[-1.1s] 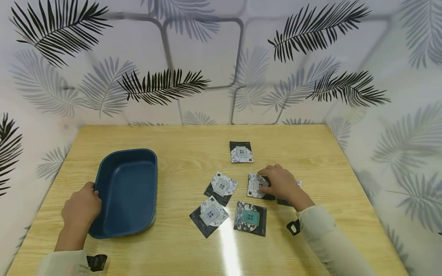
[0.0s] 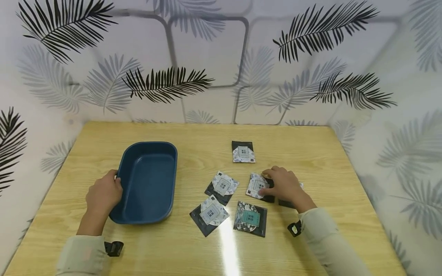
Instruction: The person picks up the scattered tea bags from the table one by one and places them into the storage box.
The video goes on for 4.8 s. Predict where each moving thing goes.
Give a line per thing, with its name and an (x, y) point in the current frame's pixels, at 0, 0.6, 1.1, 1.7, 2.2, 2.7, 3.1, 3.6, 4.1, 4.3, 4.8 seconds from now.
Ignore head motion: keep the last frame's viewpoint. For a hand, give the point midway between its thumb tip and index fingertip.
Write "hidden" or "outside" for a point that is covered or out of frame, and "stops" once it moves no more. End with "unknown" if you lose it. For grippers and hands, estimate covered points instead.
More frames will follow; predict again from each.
blue plastic storage box: (145, 182) (154, 183) stops
black and white tea bag: (261, 188) (264, 187) (256, 178) (207, 175) (194, 180) (187, 182) (173, 179) (163, 185) (162, 197) (160, 202) (160, 208)
left hand: (128, 173) (138, 174) (139, 178) (139, 171) stops
right hand: (259, 180) (261, 179) (255, 168) (212, 163) (199, 169) (192, 167) (182, 171) (173, 177) (170, 187) (170, 193) (168, 195)

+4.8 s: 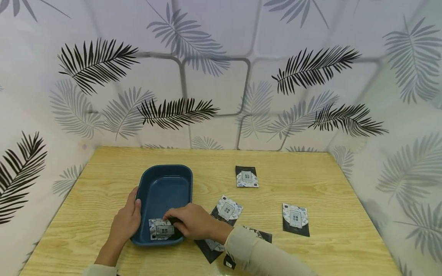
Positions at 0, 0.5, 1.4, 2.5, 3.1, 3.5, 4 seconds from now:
left hand: (146, 189) (146, 188) (148, 198) stops
right hand: (173, 215) (173, 216) (188, 202) (207, 213) (211, 224) stops

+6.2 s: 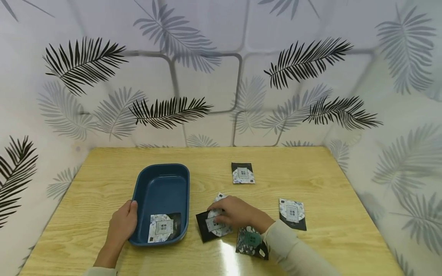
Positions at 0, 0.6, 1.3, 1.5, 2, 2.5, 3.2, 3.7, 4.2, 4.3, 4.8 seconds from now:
black and white tea bag: (213, 225) (216, 217) (215, 215) (214, 214) (213, 209) (210, 206) (197, 199) (188, 197) (176, 199) (174, 198) (168, 206)
right hand: (212, 209) (215, 202) (215, 199) (214, 198) (212, 195) (209, 192) (199, 186) (192, 182) (183, 186) (180, 187) (175, 194)

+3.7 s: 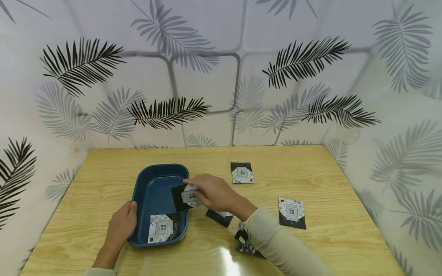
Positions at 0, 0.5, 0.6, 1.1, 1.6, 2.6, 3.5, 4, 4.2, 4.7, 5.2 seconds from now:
black and white tea bag: (188, 197) (175, 199) (173, 199) (168, 207) (164, 214) (168, 218) stops
right hand: (191, 183) (182, 187) (180, 188) (174, 195) (174, 202) (174, 208) (171, 211) (175, 208) (175, 209) (177, 201) (192, 194)

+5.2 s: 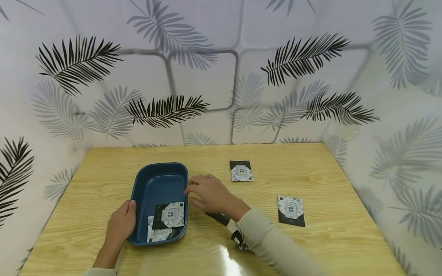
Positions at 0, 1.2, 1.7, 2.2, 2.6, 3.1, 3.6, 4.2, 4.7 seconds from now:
black and white tea bag: (220, 217) (220, 210) (220, 209) (224, 211) (221, 206) (218, 202) (215, 199) (208, 196) (202, 189)
left hand: (142, 200) (142, 200) (142, 200) (143, 200) (142, 201) (143, 200) (142, 195) (140, 190) (140, 191)
right hand: (191, 193) (215, 200) (216, 202) (220, 200) (220, 196) (217, 191) (215, 189) (210, 186) (203, 181)

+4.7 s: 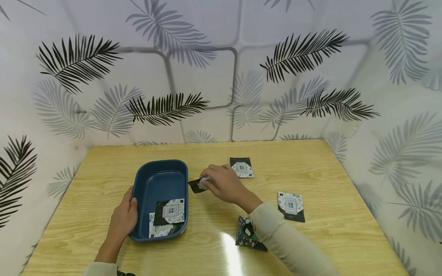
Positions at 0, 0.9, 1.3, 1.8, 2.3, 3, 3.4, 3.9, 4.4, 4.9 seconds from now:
black and white tea bag: (200, 185) (188, 187) (182, 188) (176, 191) (171, 191) (166, 197) (167, 202) (167, 206) (170, 204) (167, 198)
right hand: (203, 178) (193, 179) (189, 179) (182, 181) (178, 181) (177, 185) (174, 191) stops

